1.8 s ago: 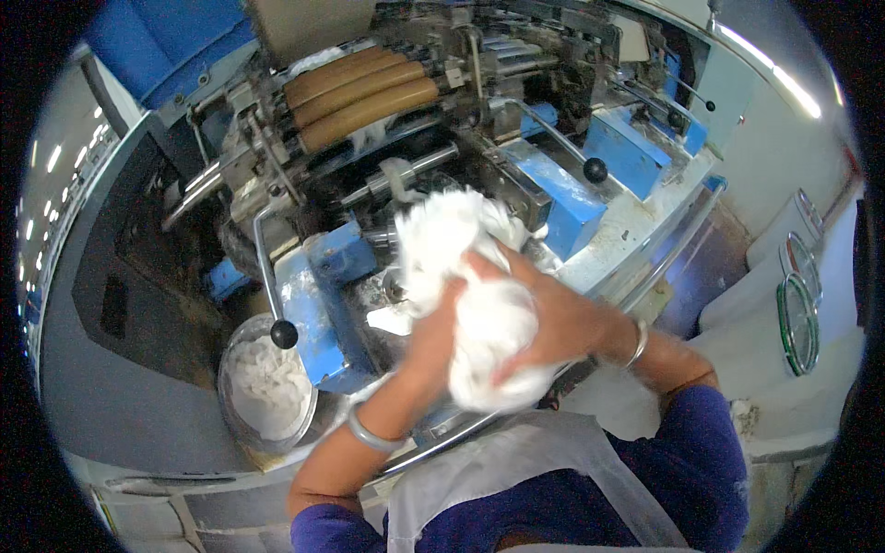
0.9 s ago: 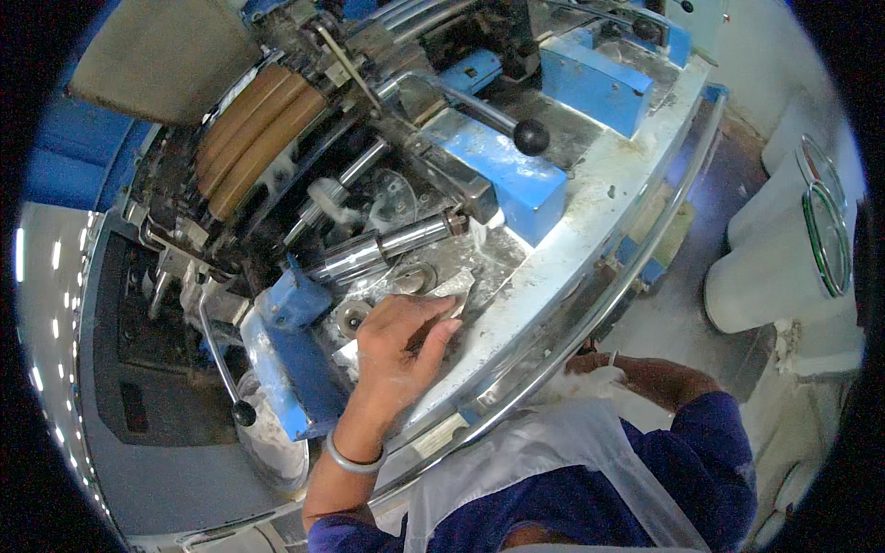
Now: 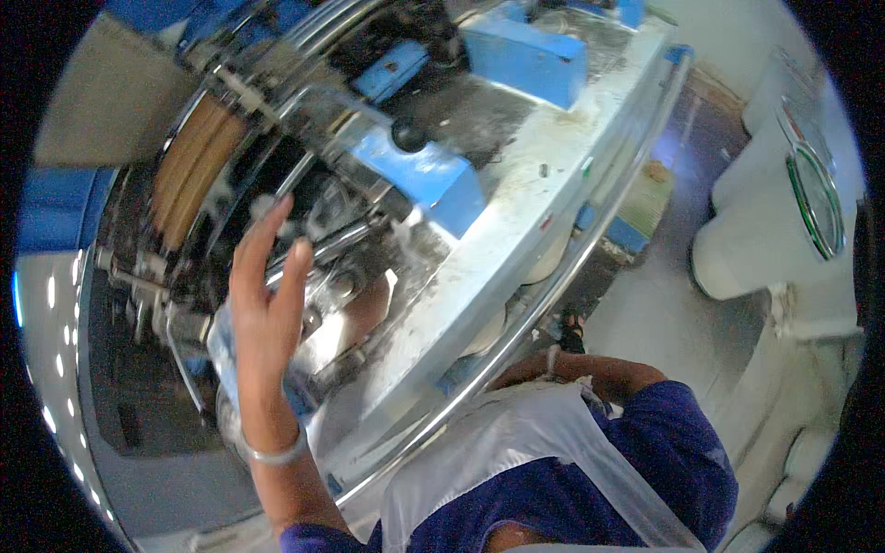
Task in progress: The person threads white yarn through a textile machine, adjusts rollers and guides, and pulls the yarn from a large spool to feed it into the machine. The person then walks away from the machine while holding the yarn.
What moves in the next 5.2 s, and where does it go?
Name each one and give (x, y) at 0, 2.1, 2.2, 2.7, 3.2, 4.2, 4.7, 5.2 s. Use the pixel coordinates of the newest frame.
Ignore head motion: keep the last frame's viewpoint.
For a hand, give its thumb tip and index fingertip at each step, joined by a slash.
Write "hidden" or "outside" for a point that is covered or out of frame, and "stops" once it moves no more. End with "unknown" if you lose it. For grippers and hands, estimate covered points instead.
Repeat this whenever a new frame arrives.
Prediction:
small clump of white fibers: (265, 209) (261, 218) (271, 214) (261, 213) (285, 177) stops
left hand: (305, 248)/(287, 208) (391, 454)/(384, 458) (397, 456)/(383, 449) (406, 459)/(391, 447) (391, 453)/(380, 449) (388, 455)/(382, 463) stops
right hand: (511, 393)/(501, 387) (269, 192)/(271, 187) (285, 193)/(278, 193) (285, 184)/(267, 190) (301, 64)/(289, 62) (239, 239)/(246, 236) (208, 224)/(203, 219) (242, 251)/(249, 238)

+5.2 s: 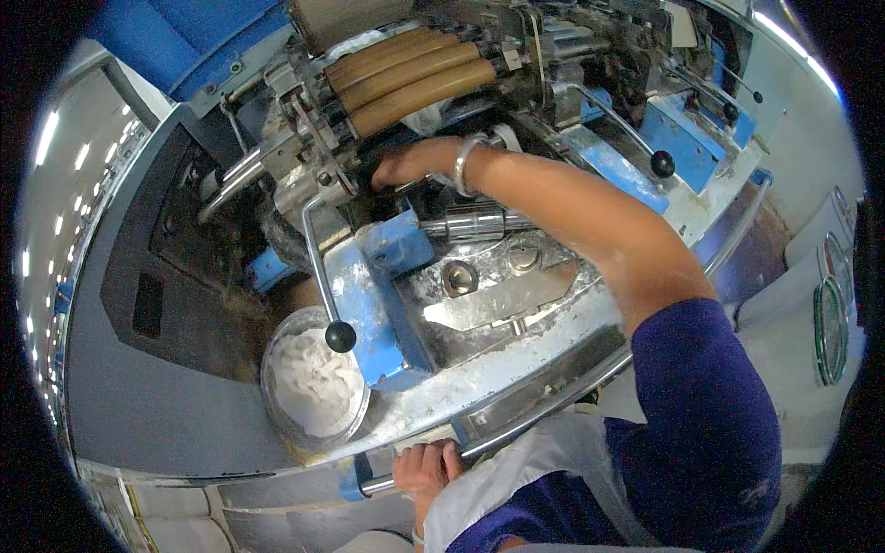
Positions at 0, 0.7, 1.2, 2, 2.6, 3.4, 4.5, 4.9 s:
small clump of white fibers: (506, 137) (506, 137) (506, 137) (506, 137) (500, 143) (491, 152) (485, 143) (455, 176)
right hand: (377, 188)/(382, 182) (637, 258)/(620, 235) (375, 183)/(383, 168) (395, 172)/(398, 168) (384, 166)/(369, 164) (479, 130)/(484, 130) (488, 148)/(488, 144) (508, 189)/(502, 180)

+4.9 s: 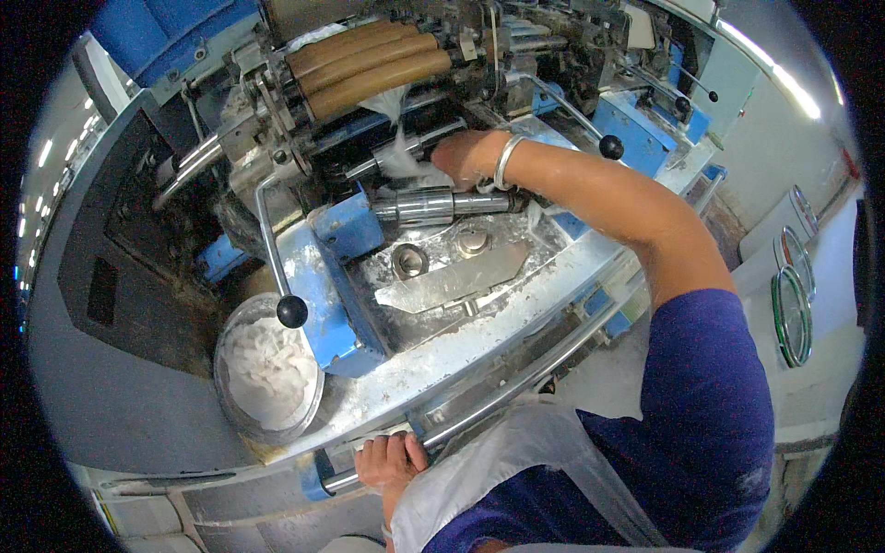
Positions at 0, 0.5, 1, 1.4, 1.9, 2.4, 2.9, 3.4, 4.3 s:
powdery cotton wad: (268, 359) (268, 359) (248, 359) (232, 358) (389, 144) (403, 145) (418, 132) (373, 105) (278, 156)
small clump of white fibers: (407, 162) (715, 258) hidden hidden hidden hidden hidden hidden hidden
right hand: (459, 177)/(453, 168) (725, 247)/(730, 240) (288, 405)/(241, 394) (255, 381)/(249, 378) (398, 138)/(399, 132) (389, 130)/(405, 143) (408, 138)/(418, 135) (349, 95)/(370, 99) (298, 170)/(314, 157)

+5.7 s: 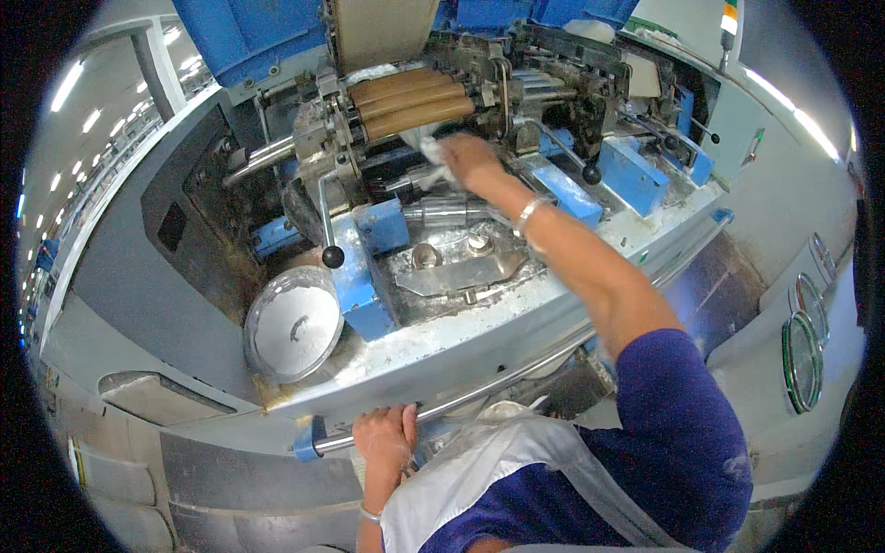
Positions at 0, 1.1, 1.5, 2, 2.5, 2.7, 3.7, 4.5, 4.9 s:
powdery cotton wad: (436, 156) (402, 166) (411, 169) (423, 182) (284, 333) (274, 319) (381, 97) (300, 311) (300, 311)
flat metal plate with a hole: hidden hidden hidden hidden hidden hidden hidden (100, 215) (132, 194)
right hand: (448, 165)/(450, 163) (414, 170)/(409, 165) (407, 162)/(417, 166) (428, 189)/(422, 181) (312, 352)/(312, 349) (305, 332)/(300, 328) (379, 83)/(371, 65) (112, 191)/(128, 197) (142, 190)/(140, 204)

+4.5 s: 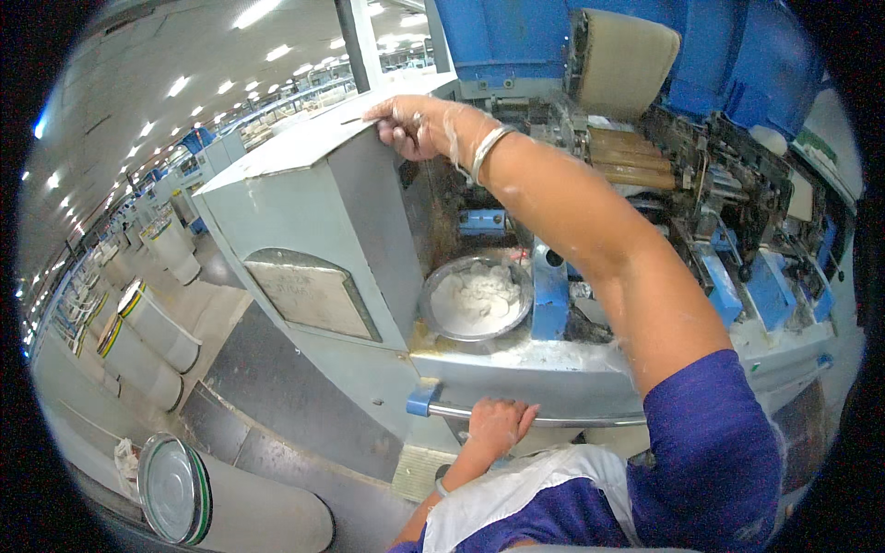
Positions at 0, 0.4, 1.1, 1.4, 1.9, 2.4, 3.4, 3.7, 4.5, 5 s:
flat metal plate with a hole: (346, 124) (398, 125) (650, 250) (638, 264) (636, 265) (635, 264) (627, 237) (621, 224) stops
small metal funnel guide: (603, 292) (603, 292) (603, 292) (603, 292) (603, 292) (603, 292) (603, 292) (603, 292) (600, 293) (642, 231)
left hand: (536, 410)/(520, 416) (536, 409)/(519, 417) (524, 408)/(510, 415) (520, 408)/(507, 414) (519, 411)/(507, 416) (514, 413)/(502, 419) (519, 415)/(507, 420) stops
right hand: (366, 113)/(383, 126) (411, 127)/(400, 137) (660, 247)/(639, 246) (639, 265)/(624, 261) (648, 277)/(634, 279) (646, 274)/(632, 274) (638, 247)/(635, 247) (629, 226)/(625, 225) (598, 298)/(588, 286) (647, 227)/(630, 220)

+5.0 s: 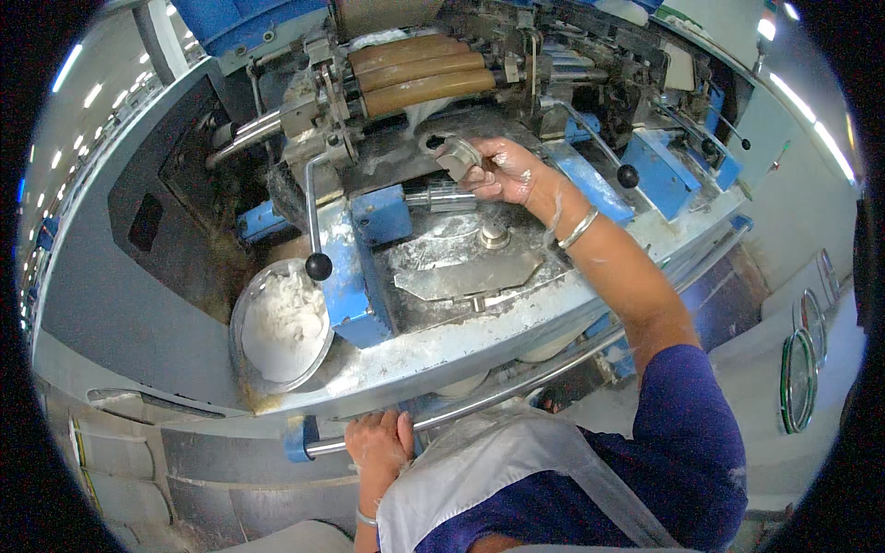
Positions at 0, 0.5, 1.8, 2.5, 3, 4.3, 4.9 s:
small metal funnel guide: (459, 158) (454, 131) (446, 122) (452, 131) (458, 140) hidden hidden
white cotton sliver web: (426, 112) (426, 112) (426, 112) (426, 112) (426, 112) (453, 126) (539, 257)
left hand: (405, 414)/(395, 424) (407, 414)/(395, 425) (409, 415)/(398, 426) (406, 418)/(398, 420) (403, 134)/(401, 130) (433, 145)/(434, 162) (574, 437)/(546, 441)
right hand: (467, 148)/(440, 146) (467, 124)/(463, 133) (427, 142)/(438, 114) (429, 191)/(429, 147) (608, 296)/(620, 294) (619, 327)/(630, 285) (612, 271)/(574, 252)

